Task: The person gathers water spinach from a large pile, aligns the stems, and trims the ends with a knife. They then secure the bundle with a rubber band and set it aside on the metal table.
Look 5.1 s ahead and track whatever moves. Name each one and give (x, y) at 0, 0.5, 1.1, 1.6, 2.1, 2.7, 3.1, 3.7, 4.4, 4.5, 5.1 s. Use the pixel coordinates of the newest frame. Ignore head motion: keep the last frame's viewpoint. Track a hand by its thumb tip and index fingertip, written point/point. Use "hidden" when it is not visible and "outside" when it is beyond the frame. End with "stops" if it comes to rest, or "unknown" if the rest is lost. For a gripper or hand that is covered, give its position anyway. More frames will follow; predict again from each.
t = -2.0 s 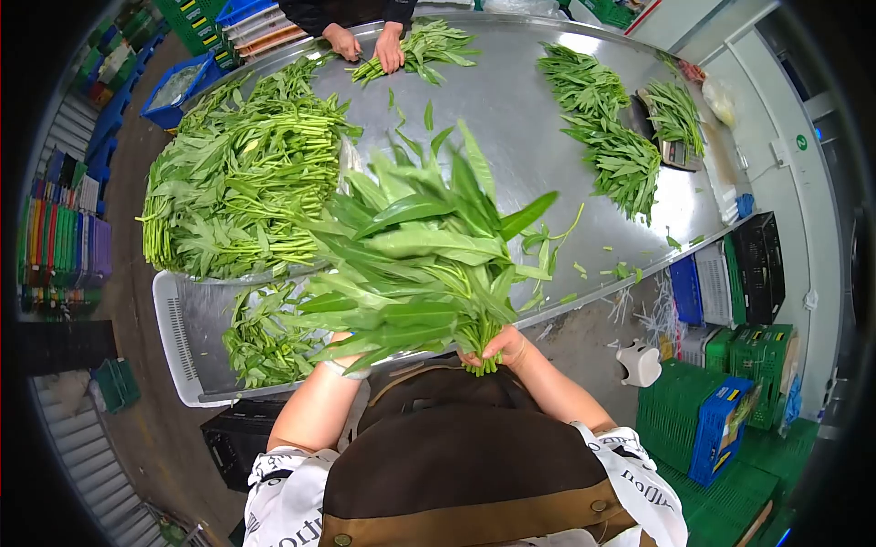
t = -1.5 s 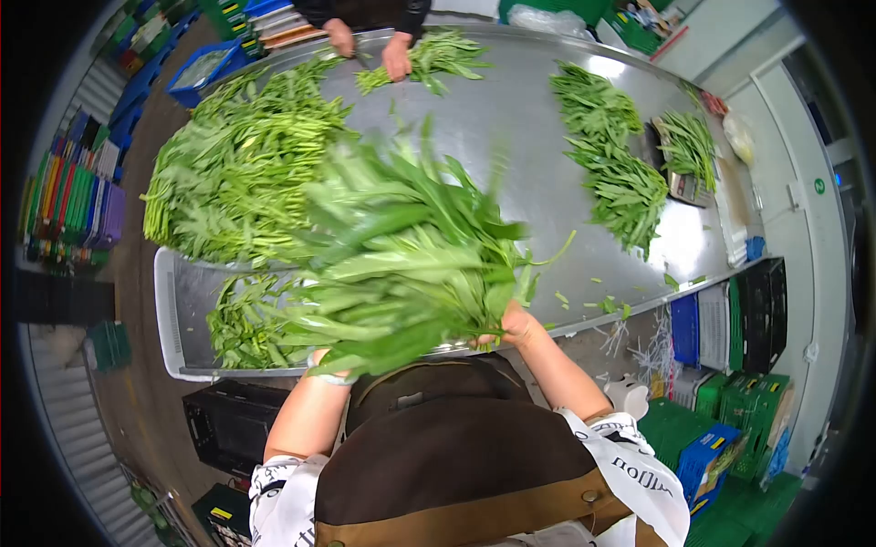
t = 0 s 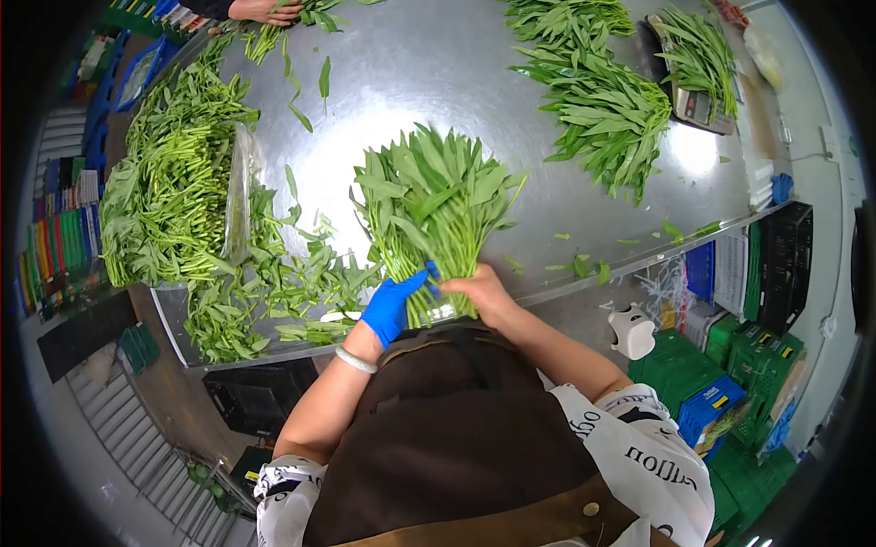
leafy water spinach bunch: (431, 219) (385, 231) (385, 216) (453, 212) (610, 184) (645, 173) (647, 169) (616, 115) stops
small water spinach bunch: hidden (475, 209) (512, 164) (604, 120) (604, 120) (604, 120) (604, 120) hidden hidden hidden hidden
pile of trimmed water spinach: (605, 112) (605, 112) (605, 112) (605, 112) (605, 112) (605, 112) (605, 112) (608, 70) (587, 70) stops
left hand: (421, 275)/(430, 266) (400, 272)/(408, 260) (409, 277)/(414, 242) (469, 263)/(465, 257) (510, 274)/(515, 261) (514, 208)/(516, 207) (604, 129)/(633, 103) (557, 57)/(575, 47) (363, 233)/(365, 211) (357, 256)/(357, 235) (361, 322)/(361, 309)
right hand: (440, 284)/(438, 273) (471, 267)/(460, 259) (504, 265)/(487, 245) (466, 290)/(453, 264) (676, 234)/(652, 212) (685, 154)/(686, 133) (674, 174)/(687, 173) (632, 103)/(651, 106) (568, 219)/(564, 209) (501, 220)/(497, 209) (617, 133)/(611, 125)

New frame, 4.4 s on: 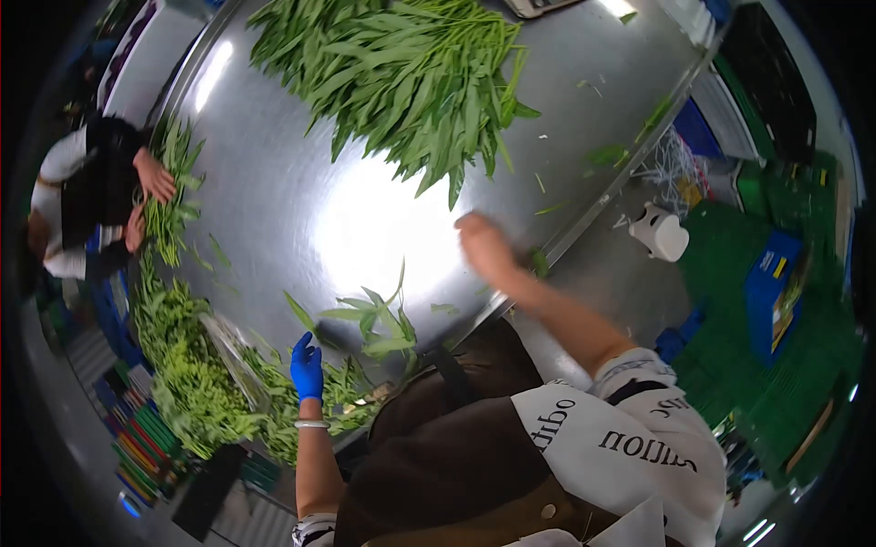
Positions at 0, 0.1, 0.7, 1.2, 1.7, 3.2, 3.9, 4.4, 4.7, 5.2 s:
long-stemmed water spinach bunch: hidden hidden hidden hidden hidden (220, 440) (214, 426) (210, 417) (189, 428) (191, 423)
left hand: (318, 352)/(309, 335) (326, 369)/(317, 353) (366, 406)/(360, 396) (372, 406)/(366, 397) (372, 405)/(367, 396) (233, 450)/(228, 445) (216, 430)/(215, 425) (211, 422)/(203, 412) (196, 439)/(183, 428) (195, 439)/(178, 427)
right hand: (467, 235)/(458, 227) (401, 283)/(395, 273) (445, 117)/(434, 114) (429, 112)/(426, 106) (424, 95)/(425, 92) (304, 433)/(285, 429) (253, 434)/(242, 431) (228, 428)/(201, 416) (209, 439)/(183, 414) (208, 419)/(201, 410)

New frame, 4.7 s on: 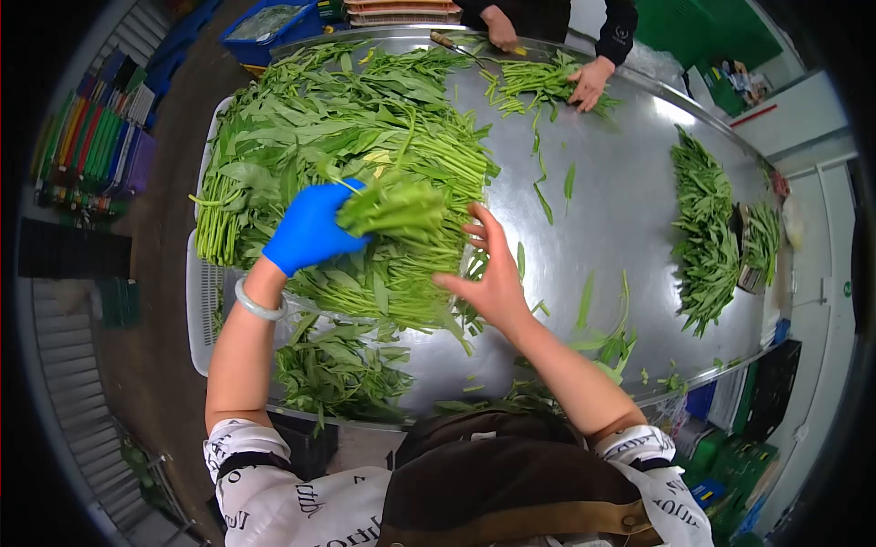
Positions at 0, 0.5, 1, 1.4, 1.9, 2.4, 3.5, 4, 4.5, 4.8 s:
long-stemmed water spinach bunch: (363, 212) (357, 210) (375, 209) (353, 196) (212, 271) (412, 366) (471, 424) (489, 440) (470, 445) (575, 398)
wooden-handled knife: hidden hidden hidden hidden hidden hidden (556, 371) (497, 384) (533, 375) (573, 354)
left hand: (367, 239)/(372, 199) (361, 236)/(369, 186) (381, 238)/(394, 186) (356, 211)/(349, 164) (93, 317)/(84, 217) (408, 380)/(376, 295) (502, 410)/(502, 394) (523, 424)/(526, 402) (501, 421)/(501, 394) (566, 405)/(560, 380)
right hand: (438, 277)/(477, 206) (414, 248)/(414, 227) (404, 241)/(388, 226) (421, 270)/(408, 250) (440, 282)/(421, 258) (408, 414)/(432, 320) (570, 398)/(572, 387) (535, 408)/(542, 396) (561, 410)/(560, 397) (632, 346)/(633, 319)

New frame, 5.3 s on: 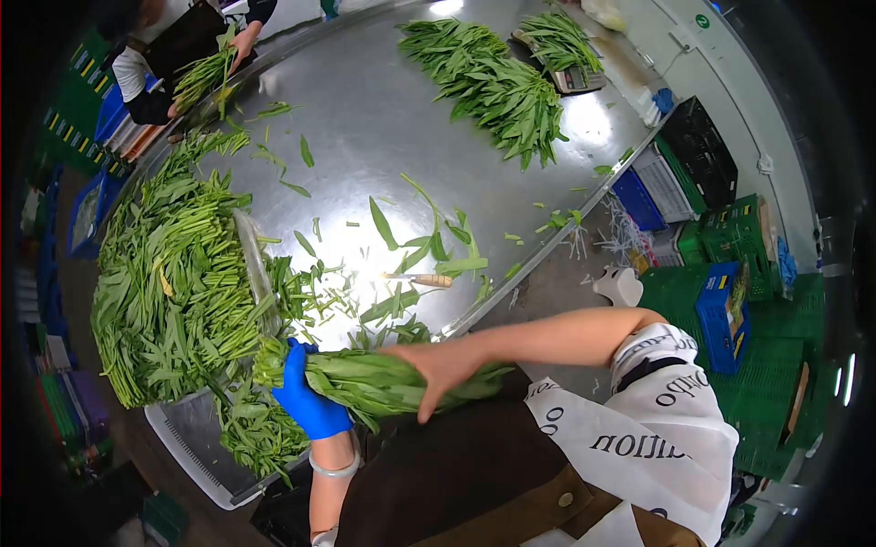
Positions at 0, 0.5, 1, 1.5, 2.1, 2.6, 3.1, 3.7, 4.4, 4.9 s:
long-stemmed water spinach bunch: (376, 379) (387, 374) (385, 322) (378, 307) (374, 338) (363, 358) (383, 367) (397, 353) (386, 345) (382, 352)
left hand: (301, 350)/(293, 342) (309, 354)/(311, 347) (334, 346)/(315, 335) (278, 356)/(280, 345) (337, 348)/(329, 327) (290, 349)/(288, 336) (251, 367)/(252, 349) (294, 373)/(294, 361) (357, 363)/(332, 346) (345, 355)/(335, 331)
right hand: (419, 417)/(374, 363) (439, 403)/(391, 360) (421, 334)/(403, 308) (444, 322)/(413, 273) (445, 347)/(390, 313) (440, 353)/(386, 325) (466, 347)/(402, 336) (473, 359)/(431, 315) (439, 376)/(407, 327) (452, 367)/(409, 326)

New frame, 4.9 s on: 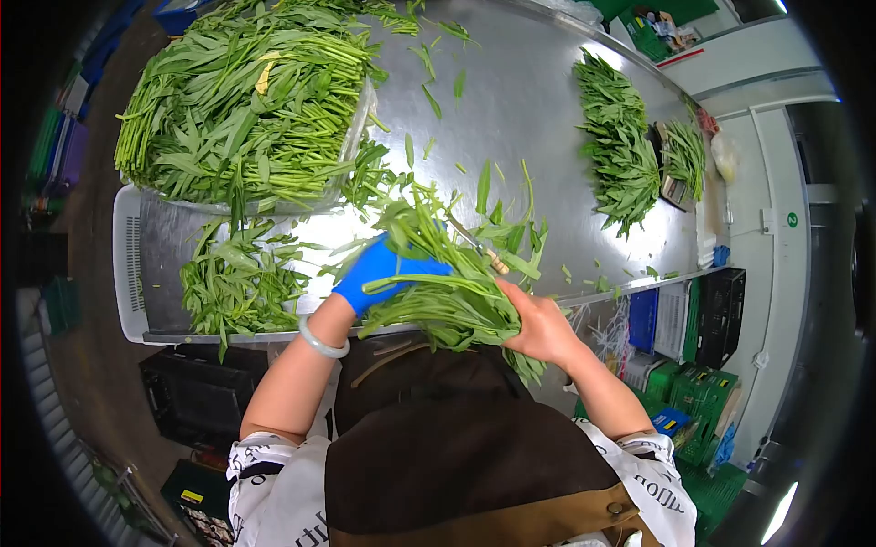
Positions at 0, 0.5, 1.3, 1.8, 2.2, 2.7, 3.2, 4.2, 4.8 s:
long-stemmed water spinach bunch: (454, 287) (464, 294) (475, 294) (476, 286) (487, 271) (488, 277) (500, 286) (519, 280) (510, 283)
left hand: (445, 266)/(441, 239) (424, 236)/(428, 237) (364, 204)/(367, 179) (404, 246)/(408, 239) (341, 210)/(339, 194) (460, 278)/(454, 252) (404, 235)/(401, 224) (345, 201)/(355, 197) (405, 225)/(415, 221)
right hand: (507, 338)/(499, 280) (514, 342)/(515, 283) (528, 343)/(528, 292) (522, 341)/(521, 287) (523, 334)/(517, 288) (513, 336)/(505, 290) (529, 342)/(524, 300) (557, 343)/(534, 314) (545, 343)/(522, 305)

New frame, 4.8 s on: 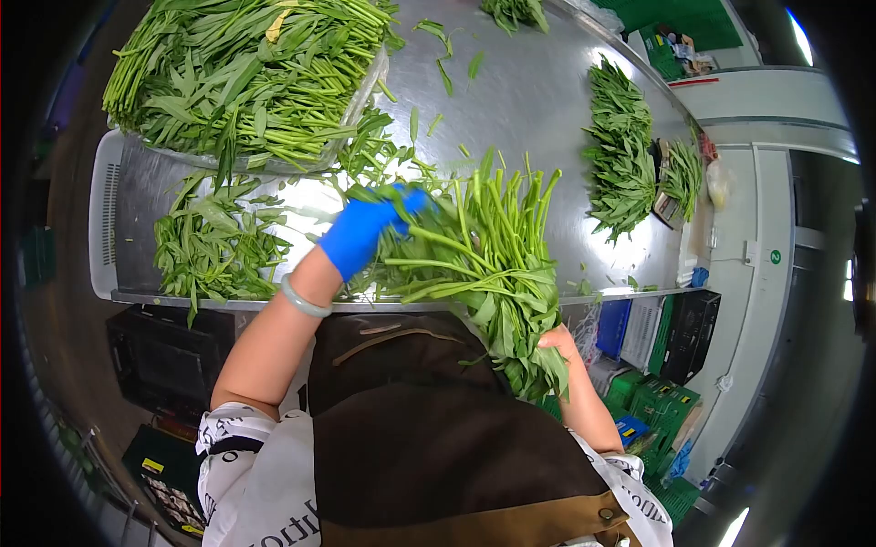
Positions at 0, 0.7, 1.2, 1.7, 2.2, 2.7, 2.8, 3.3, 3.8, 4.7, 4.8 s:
long-stemmed water spinach bunch: (506, 276) (505, 260) (509, 262) (510, 262) (491, 269) (505, 256) (502, 259) (505, 246) (409, 233) (393, 265) (401, 260)
left hand: (411, 202)/(420, 199) (463, 249)/(449, 212) (343, 193)/(336, 182) (438, 237)/(439, 211) (372, 222)/(385, 205) (454, 242)/(447, 225) (460, 240)/(458, 233) (420, 257)/(434, 232) (419, 208)/(421, 169) (413, 239)/(439, 229) (416, 226)/(440, 217)
right hand: (537, 343)/(515, 300) (524, 319)/(503, 290) (540, 326)/(507, 298) (538, 331)/(510, 295) (524, 339)/(498, 298) (513, 319)/(512, 273) (507, 321)/(506, 274) (506, 315)/(506, 266) (416, 331)/(445, 252) (507, 200)/(506, 197) (512, 200)/(514, 196)

